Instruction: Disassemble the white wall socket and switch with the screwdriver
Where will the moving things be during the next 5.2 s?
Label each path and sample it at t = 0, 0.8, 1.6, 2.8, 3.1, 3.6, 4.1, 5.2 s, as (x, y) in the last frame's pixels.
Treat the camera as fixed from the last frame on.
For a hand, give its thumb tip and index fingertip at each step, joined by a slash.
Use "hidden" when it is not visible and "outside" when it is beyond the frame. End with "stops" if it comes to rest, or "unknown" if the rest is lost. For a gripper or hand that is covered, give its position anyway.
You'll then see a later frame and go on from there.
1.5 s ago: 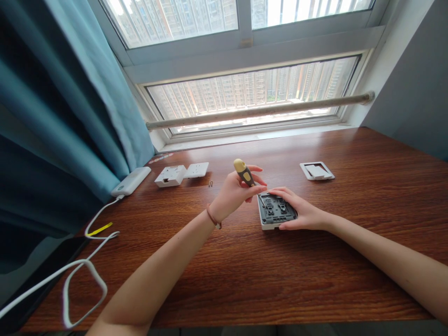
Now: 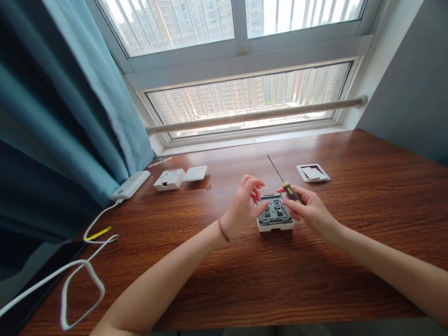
yellow and gray screwdriver: (286, 187) (285, 189) (285, 189) (285, 189) (285, 189) (289, 177) (305, 159) (295, 170)
small metal screw: hidden (261, 208) (241, 186) (211, 187) stops
left hand: (269, 204)/(268, 192) (263, 209)/(262, 209) (241, 182)/(241, 185) (212, 181)/(213, 184) (212, 181)/(212, 184) (251, 188)/(252, 185) (281, 229)/(277, 196) unknown
right hand: (282, 202)/(278, 197) (279, 200)/(282, 195) (279, 200)/(282, 196) (279, 201)/(282, 196) (279, 198)/(283, 195) (292, 182)/(292, 180) (316, 151)/(321, 150) (298, 156)/(294, 153)

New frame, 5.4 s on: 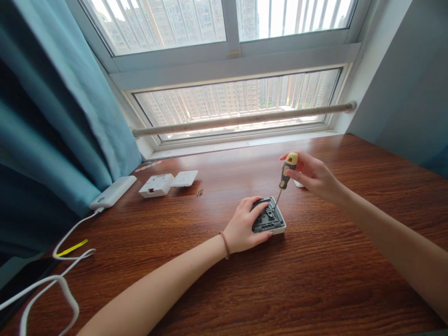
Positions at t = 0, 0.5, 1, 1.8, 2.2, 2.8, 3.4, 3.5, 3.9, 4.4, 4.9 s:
right hand: (287, 172)/(282, 160) (282, 180)/(283, 165) (283, 179)/(283, 162) (291, 173)/(282, 154) (292, 173)/(284, 153) (289, 173)/(284, 156) (287, 171)/(286, 158) (292, 166)/(286, 153) stops

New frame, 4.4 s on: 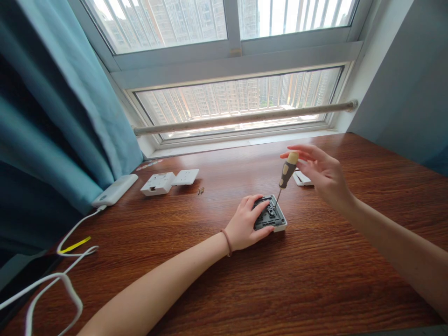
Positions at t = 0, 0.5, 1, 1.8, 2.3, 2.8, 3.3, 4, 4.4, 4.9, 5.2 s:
right hand: (295, 163)/(289, 150) (295, 164)/(290, 152) (292, 167)/(291, 155) (291, 167)/(289, 155) (290, 167)/(291, 155) (290, 169)/(287, 152) (290, 169)/(291, 153) (294, 164)/(291, 146) (285, 173)/(290, 151) (284, 176)/(294, 155) (295, 169)/(289, 153)

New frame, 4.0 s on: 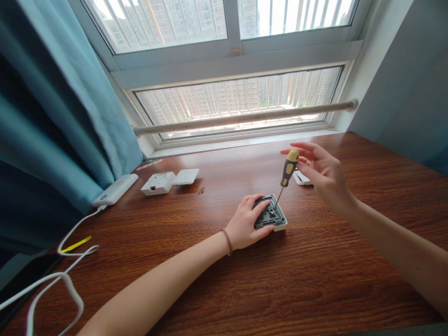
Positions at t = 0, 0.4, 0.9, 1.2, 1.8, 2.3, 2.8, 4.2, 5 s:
yellow and gray screwdriver: (286, 178) (286, 180) (287, 183) (287, 180) (287, 182) (286, 182) (286, 182) (313, 220) (311, 220)
right hand: (295, 164)/(292, 145) (285, 172)/(290, 150) (284, 176)/(294, 155) (296, 169)/(289, 153) (288, 171)/(288, 153) (285, 174)/(288, 155) (283, 175)/(290, 154) (283, 205)/(280, 207) (279, 207)/(280, 209)

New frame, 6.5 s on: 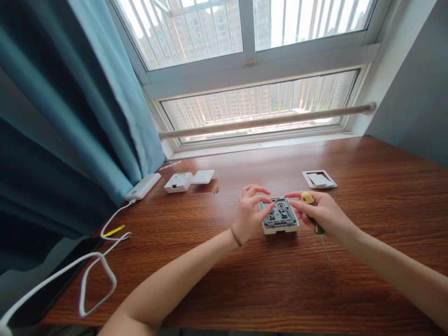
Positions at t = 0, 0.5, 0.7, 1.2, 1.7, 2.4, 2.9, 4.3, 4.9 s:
yellow and gray screwdriver: (318, 229) (321, 221) (320, 221) (317, 215) (325, 189) (318, 189) (308, 205) (334, 207) (321, 233)
white square mounting box: (281, 230) (281, 230) (281, 230) (281, 230) (281, 230) (281, 230) (281, 230) (289, 225) (287, 225)
small metal screw: (273, 203) hidden hidden hidden (215, 190) stops
left hand: (272, 202)/(271, 205) (221, 189)/(220, 191) (220, 188)/(218, 190) (219, 189)/(217, 189) (270, 212)/(267, 188) (278, 232)/(276, 196) (279, 232)/(276, 196) (279, 230)/(270, 193) (276, 228)/(266, 190)
right hand: (291, 201)/(287, 200) (296, 193)/(293, 193) (297, 193)/(294, 194) (302, 185)/(303, 193) (333, 164)/(329, 176) (331, 169)/(328, 180) (305, 208)/(309, 203) (363, 210)/(358, 192) (287, 208)/(287, 210)

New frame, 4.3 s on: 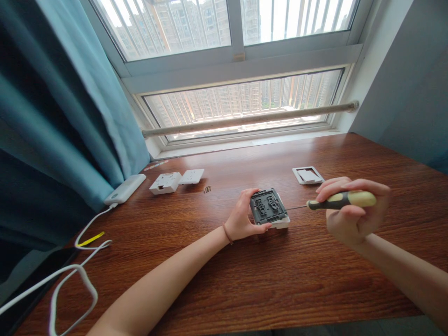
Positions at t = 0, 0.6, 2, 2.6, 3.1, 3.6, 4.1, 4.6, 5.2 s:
yellow and gray screwdriver: (322, 203) (311, 228) (304, 226) (299, 228) (307, 220) (292, 193) stops
white square mounting box: (279, 223) (277, 224) (234, 192) (235, 196) (235, 194) (236, 196) (236, 198) (231, 199) (271, 223)
left hand: (270, 228)/(261, 191) (267, 226)/(256, 188) (233, 203)/(224, 184) (240, 214)/(229, 185) (238, 211)/(227, 184) (239, 213)/(229, 185) (239, 213)/(227, 187) (214, 201)/(238, 193) (245, 223)/(247, 203)
right hand: (349, 205)/(344, 187) (277, 205)/(278, 207) (276, 206)/(281, 210) (273, 209)/(277, 212) (283, 197)/(282, 199) (287, 195)/(283, 191) (289, 194)/(286, 193) (288, 192)/(288, 186) (280, 203)/(271, 208)

